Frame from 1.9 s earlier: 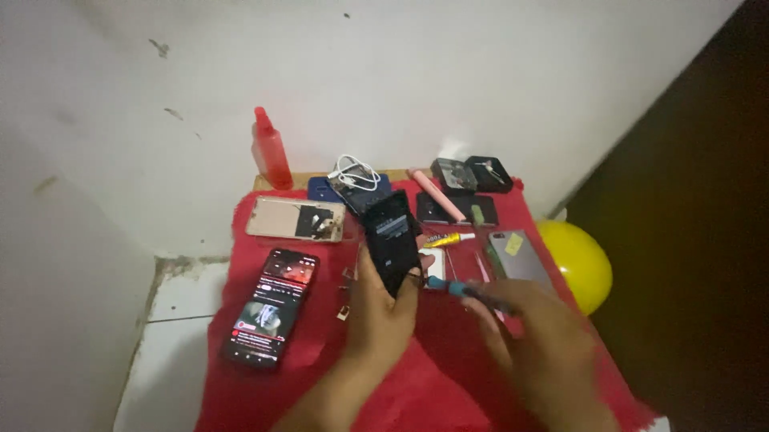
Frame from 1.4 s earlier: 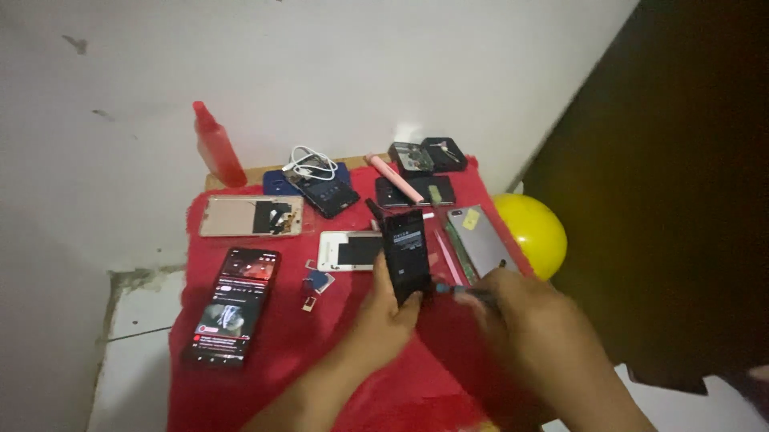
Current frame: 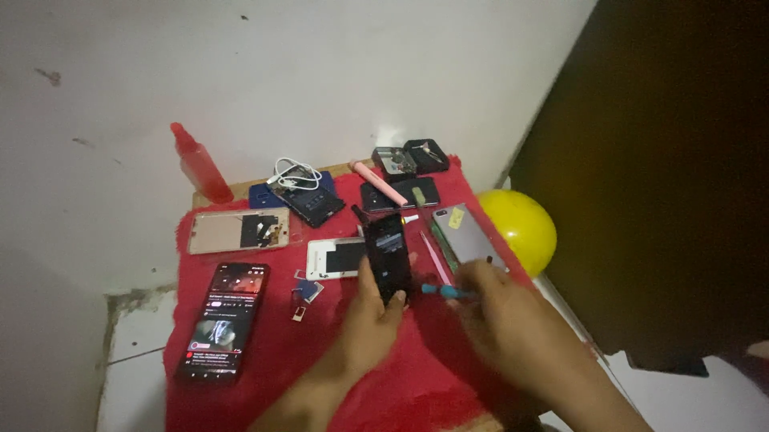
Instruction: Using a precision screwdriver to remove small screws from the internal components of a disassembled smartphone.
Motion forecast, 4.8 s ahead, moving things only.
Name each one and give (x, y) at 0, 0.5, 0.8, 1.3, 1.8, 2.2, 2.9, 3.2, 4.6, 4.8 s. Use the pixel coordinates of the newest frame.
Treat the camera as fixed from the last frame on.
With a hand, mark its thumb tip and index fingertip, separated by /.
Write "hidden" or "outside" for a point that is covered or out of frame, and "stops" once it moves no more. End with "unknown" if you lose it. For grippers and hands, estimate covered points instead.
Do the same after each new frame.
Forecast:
black smartphone with back cover removed: (388, 257) (387, 254) (391, 255) (385, 251) (381, 255) (402, 285) (398, 326) stops
blue precision screwdriver: (452, 292) (443, 299) (445, 296) (441, 294) (506, 278) (512, 292) (450, 195) (421, 243) (412, 294) (414, 295)
left hand: (401, 293)/(389, 245) (401, 289)/(381, 243) (402, 289)/(387, 245) (394, 284)/(382, 242) (383, 266)/(374, 237) (400, 287)/(403, 253) (364, 266)/(354, 250) (373, 263)/(360, 247) (392, 293)/(385, 256) (394, 299)/(388, 259)
right hand: (452, 307)/(463, 292) (438, 317)/(451, 296) (436, 310)/(450, 299) (435, 308)/(443, 299) (513, 275)/(505, 287) (536, 279)/(530, 330) (456, 192)/(453, 197) (419, 242)/(415, 241) (423, 291)/(395, 299) (424, 298)/(397, 297)

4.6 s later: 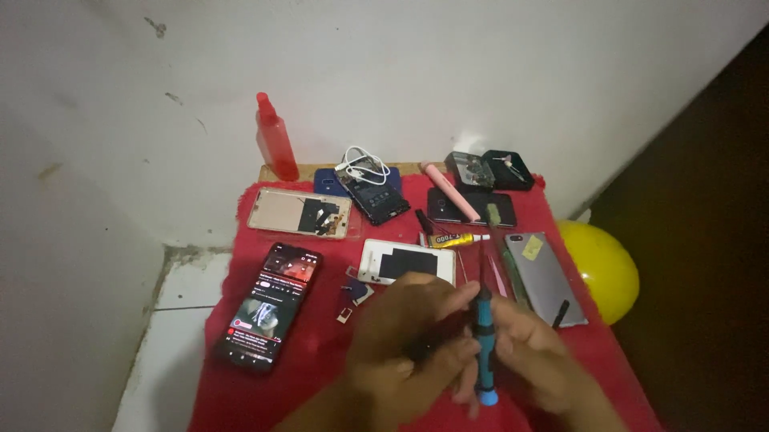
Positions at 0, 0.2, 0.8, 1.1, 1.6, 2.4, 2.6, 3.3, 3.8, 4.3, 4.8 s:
black smartphone with back cover removed: (423, 348) (423, 348) (423, 348) (423, 348) (423, 348) (423, 348) (423, 348) (423, 348) (423, 348) (467, 363) (458, 311)
blue precision screwdriver: (484, 337) (489, 341) (490, 318) (562, 225) (552, 228) (531, 236) (534, 249) (508, 263) (504, 265) (562, 243) (724, 261)
left hand: (466, 335)/(468, 290) (469, 343)/(472, 296) (446, 307)/(448, 269) (339, 248)/(351, 240) (377, 296)/(390, 284) (424, 274)/(427, 271) (445, 285)/(431, 283) (439, 288)/(429, 286) (439, 286)/(430, 283) (476, 397)/(440, 339) (459, 318)/(456, 293)
right hand: (495, 335)/(455, 332) (497, 346)/(458, 331) (495, 318)/(480, 295) (547, 233)/(565, 223) (554, 228)/(551, 223) (504, 255)/(561, 210) (509, 269)/(597, 228) (481, 286)/(560, 246) (475, 290)/(551, 246) (533, 258)/(622, 228) (673, 259)/(706, 245)

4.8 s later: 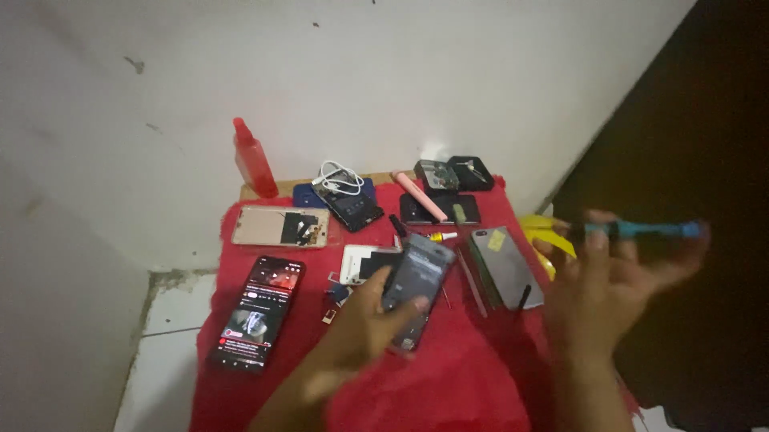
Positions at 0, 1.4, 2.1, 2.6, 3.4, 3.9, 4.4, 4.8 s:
black smartphone with back cover removed: (416, 289) (411, 267) (413, 269) (411, 268) (421, 276) stops
blue precision screwdriver: (631, 229) (494, 316) (488, 317) (475, 316) (467, 333) (466, 330) (457, 327) (459, 333)
left hand: (425, 301)/(423, 282) (436, 320)/(424, 262) (438, 325)/(427, 259) (430, 316)/(417, 258) (431, 326)/(431, 268) (432, 328)/(430, 267) (432, 327)/(432, 268) (438, 322)/(425, 262)
right hand: (593, 232)/(619, 217) (469, 318)/(534, 310) (466, 321)/(520, 323) (483, 335)/(533, 328) (484, 352)/(508, 358) (477, 351)/(499, 358) (464, 348)/(488, 349) (452, 350)/(476, 353)

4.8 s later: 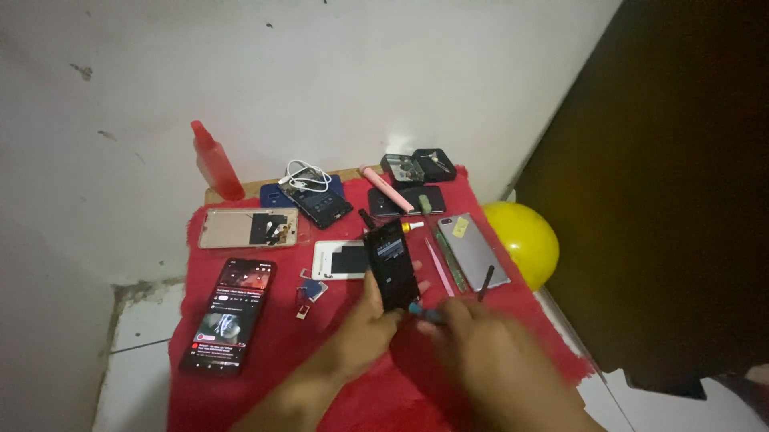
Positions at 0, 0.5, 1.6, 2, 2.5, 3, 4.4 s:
black smartphone with back cover removed: (392, 265) (391, 264) (397, 279) (415, 313) (401, 322) stops
blue precision screwdriver: (429, 314) (423, 310) (497, 195) (465, 189) (464, 193) (465, 194) (460, 198)
left hand: (410, 307)/(395, 251) (398, 316)/(397, 255) (395, 297)/(405, 260) (399, 307)/(414, 307) (316, 280)/(321, 274) (325, 286)/(325, 273) (346, 255)/(341, 249)
right hand: (423, 330)/(446, 332) (429, 321)/(457, 327) (489, 201)/(496, 187) (461, 195)/(460, 193) (458, 199)/(461, 205) (461, 201)/(463, 191) (444, 203)/(464, 174)

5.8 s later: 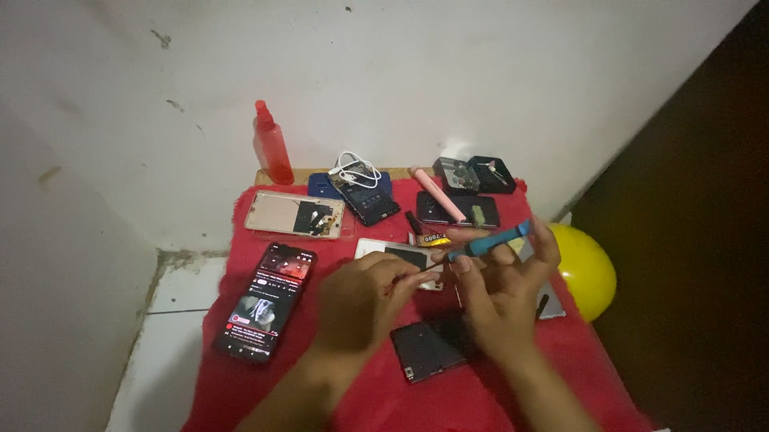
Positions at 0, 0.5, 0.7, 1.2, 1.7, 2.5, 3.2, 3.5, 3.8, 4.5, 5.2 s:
black smartphone with back cover removed: (437, 344) (437, 344) (450, 338) (451, 319) (434, 287) (432, 284) (430, 285) (435, 290) (439, 292) (444, 293) (424, 277)
blue precision screwdriver: (483, 245) (486, 241) (513, 232) (602, 227) (565, 351) (574, 360) (560, 360) (557, 357) (559, 352) (554, 349) (518, 340)
left hand: (422, 277)/(414, 273) (435, 291)/(403, 260) (454, 363)/(429, 320) (447, 348)/(430, 321) (458, 325)/(441, 264) (443, 328)/(438, 253) (401, 286)/(450, 269) (411, 289)/(468, 282) (413, 297)/(477, 289) (427, 307)/(466, 276) (448, 315)/(441, 270)
right hand: (463, 264)/(525, 222) (466, 260)/(524, 218) (491, 246)/(555, 210) (578, 229)/(669, 220) (535, 348)/(636, 367) (541, 347)/(648, 387) (532, 348)/(627, 382) (527, 344)/(533, 322) (530, 342)/(619, 381) (523, 337)/(607, 374) (516, 362)/(531, 347)

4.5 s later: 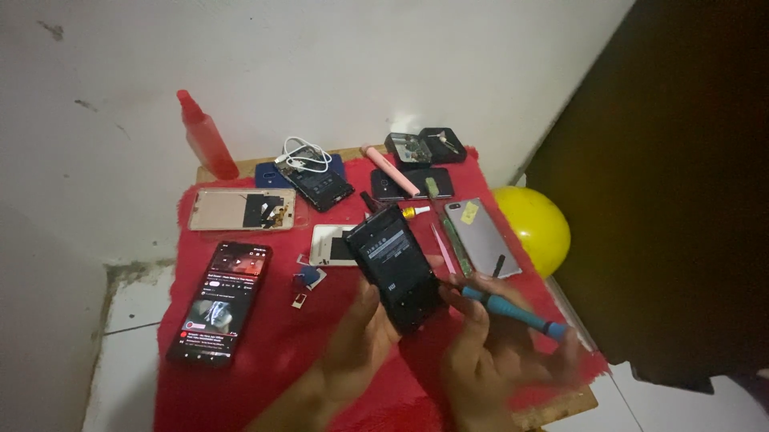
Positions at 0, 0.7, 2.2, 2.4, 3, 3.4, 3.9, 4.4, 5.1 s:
black smartphone with back cover removed: (395, 268) (378, 254) (397, 260) (396, 260) (397, 260) (396, 260) (395, 271) (403, 318) (396, 324)
blue precision screwdriver: (503, 306) (476, 303) (464, 303) (464, 300) (461, 301) (463, 305) (518, 276) (465, 190) (459, 191)
left hand: (378, 284)/(419, 247) (407, 289)/(396, 245) (409, 295)/(414, 257) (409, 294)/(412, 256) (410, 293)/(415, 259) (410, 290)/(414, 259) (415, 290)/(403, 275) (413, 329)/(397, 296) (328, 273)/(320, 266)
right hand: (477, 299)/(550, 321) (476, 324)/(489, 307) (491, 339)/(472, 304) (471, 321)/(475, 309) (471, 306)/(490, 331) (460, 321)/(467, 303) (511, 288)/(510, 269) (462, 191)/(453, 186) (458, 190)/(448, 193)

